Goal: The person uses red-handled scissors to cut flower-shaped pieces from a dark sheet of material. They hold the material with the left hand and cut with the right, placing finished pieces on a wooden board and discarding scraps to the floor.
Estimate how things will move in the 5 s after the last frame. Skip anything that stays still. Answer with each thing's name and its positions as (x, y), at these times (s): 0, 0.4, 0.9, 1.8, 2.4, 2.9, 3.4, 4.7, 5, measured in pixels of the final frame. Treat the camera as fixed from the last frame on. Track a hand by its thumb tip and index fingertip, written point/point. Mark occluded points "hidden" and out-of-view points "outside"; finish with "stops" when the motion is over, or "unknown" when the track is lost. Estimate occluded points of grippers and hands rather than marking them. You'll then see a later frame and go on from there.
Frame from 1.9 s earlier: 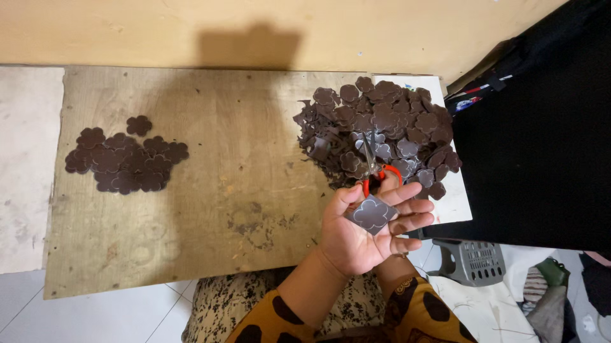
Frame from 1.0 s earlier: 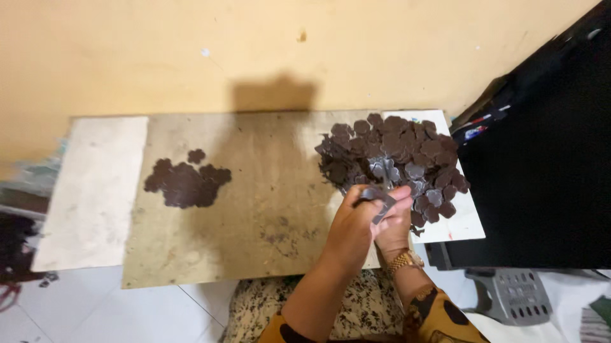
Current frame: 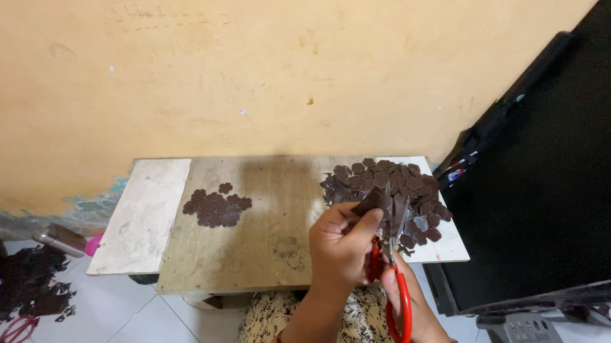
red-handled scissors: (390, 259) (397, 259) (394, 254) (387, 257) (377, 259) (368, 260) (363, 258) (358, 262) (357, 262)
dark brown square piece with flower outline: (374, 203) (380, 205) (376, 203) (369, 208) (363, 211) (358, 214) (355, 211) (346, 217) (342, 217)
left hand: (376, 213)/(372, 211) (382, 217)/(384, 212) (380, 213)/(381, 208) (368, 216)/(366, 213) (363, 219)/(359, 218) (354, 222)/(351, 217) (350, 217)/(350, 211) (346, 227)/(345, 215) (342, 228)/(341, 215)
right hand: (388, 265)/(363, 250) (394, 259)/(369, 259) (392, 254)/(373, 262) (386, 258)/(371, 272) (377, 262)/(360, 274) (366, 262)/(350, 271) (364, 260)/(346, 271) (357, 265)/(346, 279) (356, 265)/(348, 281)

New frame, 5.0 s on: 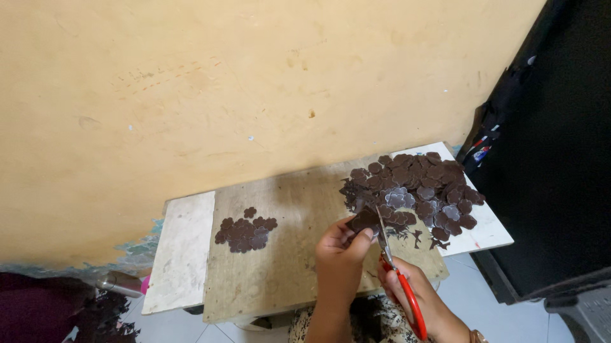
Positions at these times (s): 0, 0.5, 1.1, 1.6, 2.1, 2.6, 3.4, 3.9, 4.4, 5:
red-handled scissors: (390, 264) (392, 269) (390, 270) (392, 270) (393, 271) (397, 272) (399, 272) (396, 268) (394, 270) (393, 273)
dark brown square piece with flower outline: (365, 222) (361, 226) (356, 227) (361, 230) (362, 230) (371, 233) (378, 242) (380, 240) (372, 242) (370, 245)
left hand: (367, 233)/(363, 219) (363, 234)/(358, 221) (358, 234)/(352, 222) (364, 237)/(358, 229) (365, 237)/(358, 229) (375, 241)/(370, 234) (379, 251)/(373, 250) (380, 245)/(366, 246) (372, 245)/(364, 243) (370, 242)/(371, 244)
right hand: (389, 268)/(385, 285) (387, 272)/(396, 289) (385, 276)/(394, 293) (391, 275)/(392, 293) (388, 274)/(386, 290) (402, 278)/(390, 292) (403, 278)/(385, 287) (396, 272)/(379, 276) (389, 274)/(388, 290) (388, 279)/(387, 293)

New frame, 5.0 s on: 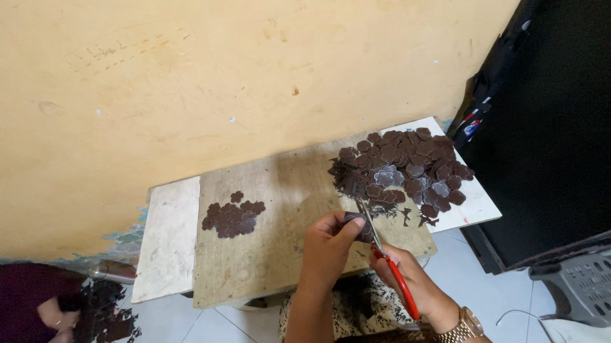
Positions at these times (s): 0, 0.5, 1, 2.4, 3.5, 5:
dark brown square piece with flower outline: (358, 226) (350, 227) (347, 225) (354, 220) (351, 220) (349, 215)
left hand: (358, 222)/(359, 224) (353, 222)/(353, 223) (354, 223)/(352, 221) (362, 225)/(350, 208) (359, 225)/(348, 210) (353, 221)/(341, 205)

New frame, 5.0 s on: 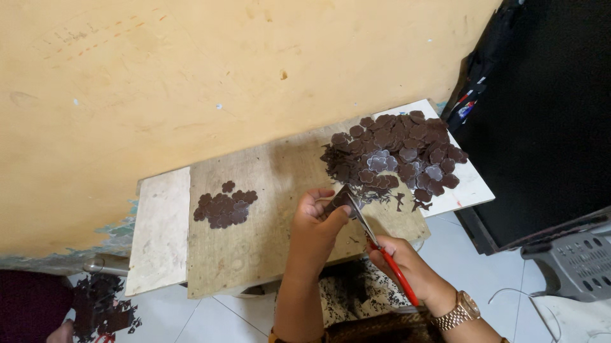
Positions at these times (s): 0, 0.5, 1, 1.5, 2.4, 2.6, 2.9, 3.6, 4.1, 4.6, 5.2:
dark brown square piece with flower outline: (342, 202) (352, 195) (354, 199) (354, 196) (348, 201) (349, 202) (349, 202) (352, 206) (359, 208) (365, 214) (362, 220)
left hand: (346, 208)/(334, 192) (348, 203)/(348, 201) (355, 208)/(351, 201) (356, 206)/(352, 202) (347, 210)/(343, 207) (346, 210)/(343, 208) (347, 210)/(344, 210) (354, 211)/(351, 210) (359, 211)/(357, 213) (363, 215)/(356, 214) (363, 215)/(358, 214)
right hand: (372, 251)/(376, 265) (379, 244)/(375, 260) (374, 245)/(372, 260) (378, 241)/(377, 258) (374, 248)/(379, 264) (375, 249)/(379, 266) (373, 251)/(374, 266) (376, 254)/(364, 256) (386, 252)/(367, 257) (388, 249)/(367, 254) (387, 251)/(372, 261)

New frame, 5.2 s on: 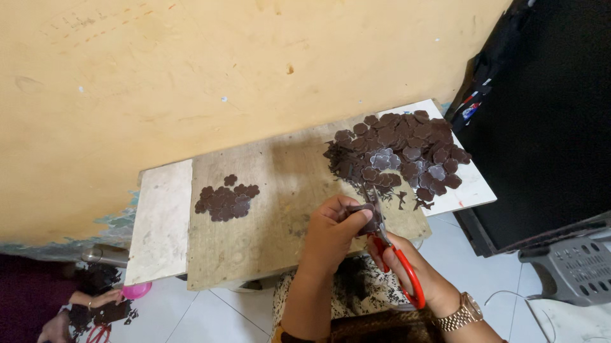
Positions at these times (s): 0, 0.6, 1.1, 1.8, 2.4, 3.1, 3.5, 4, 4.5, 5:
dark brown square piece with flower outline: (365, 216) (361, 217) (355, 216) (350, 212) (345, 203) (349, 203) stops
left hand: (366, 212)/(360, 211) (362, 213)/(354, 209) (356, 211)/(357, 210) (352, 209)/(353, 210) (354, 208)/(348, 195) (354, 208)/(350, 199) (354, 210)/(351, 202) (351, 210)/(347, 199) stops
right hand: (389, 247)/(373, 258) (381, 244)/(377, 258) (377, 246)/(378, 263) stops

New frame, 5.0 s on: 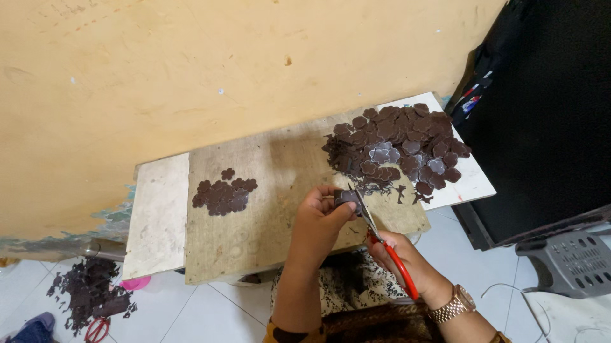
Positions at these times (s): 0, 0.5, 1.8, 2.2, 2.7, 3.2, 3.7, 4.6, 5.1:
red-handled scissors: (380, 239) (379, 241) (383, 238) (384, 240) (384, 240) (386, 241) (388, 243) (393, 238) (392, 235)
dark brown square piece with flower outline: (347, 200) (351, 203) (358, 199) (361, 199) (362, 198) (365, 201) (365, 208) (377, 211) (375, 206)
left hand: (350, 204)/(344, 193) (354, 211)/(342, 198) (356, 206)/(344, 190) (359, 208)/(346, 192) (363, 207)/(355, 198) (366, 209)/(361, 203) (367, 213)/(369, 210) (376, 213)/(374, 213) (374, 212)/(370, 213)
right hand: (373, 242)/(378, 258) (374, 247)/(376, 260) (380, 246)/(384, 260) (379, 246)/(379, 259) (384, 247)/(374, 255) (384, 247)/(375, 254) (391, 252)/(364, 241) (396, 244)/(373, 248) (391, 239)/(384, 252)

